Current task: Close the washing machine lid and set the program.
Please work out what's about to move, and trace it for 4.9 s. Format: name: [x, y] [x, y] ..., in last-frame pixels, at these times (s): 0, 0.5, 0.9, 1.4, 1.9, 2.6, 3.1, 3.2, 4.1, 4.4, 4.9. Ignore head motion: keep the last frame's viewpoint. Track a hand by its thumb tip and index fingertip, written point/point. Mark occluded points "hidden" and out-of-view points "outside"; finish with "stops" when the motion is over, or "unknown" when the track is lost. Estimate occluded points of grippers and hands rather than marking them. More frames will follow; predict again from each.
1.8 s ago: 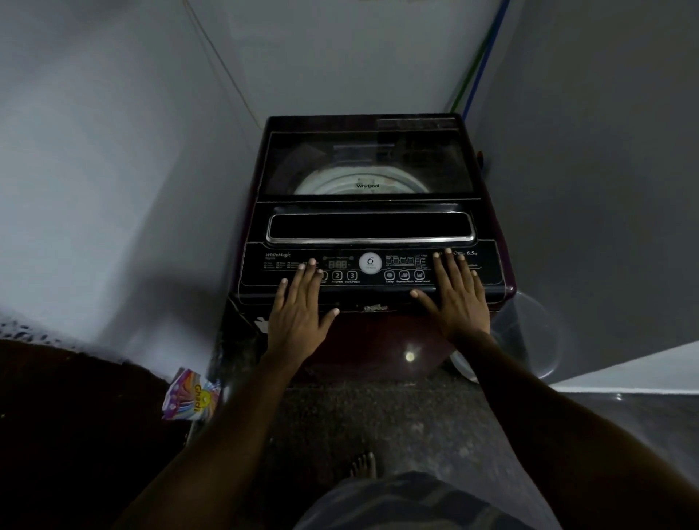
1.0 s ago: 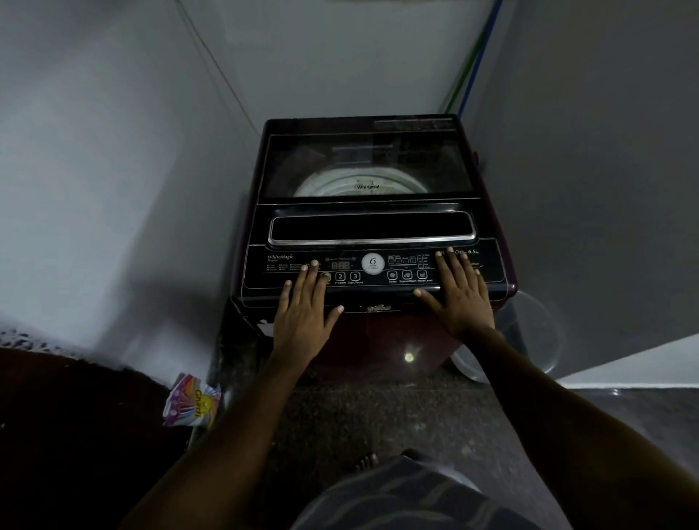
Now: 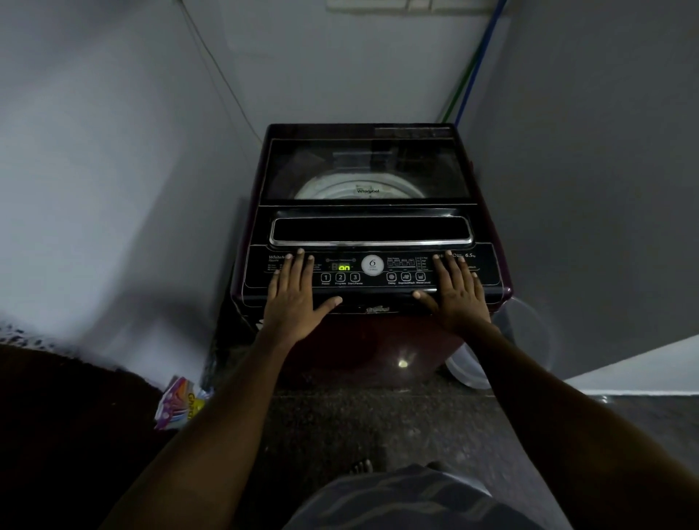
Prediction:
left hand: [338, 297]/[306, 256] [339, 296]/[310, 257] [339, 298]/[331, 271] [338, 298]/[332, 272] [339, 298]/[331, 270] [339, 297]/[332, 267] [339, 296]/[333, 266] [339, 297]/[333, 266] [344, 301]/[347, 271] [343, 296]/[329, 262] [340, 298]/[316, 259]

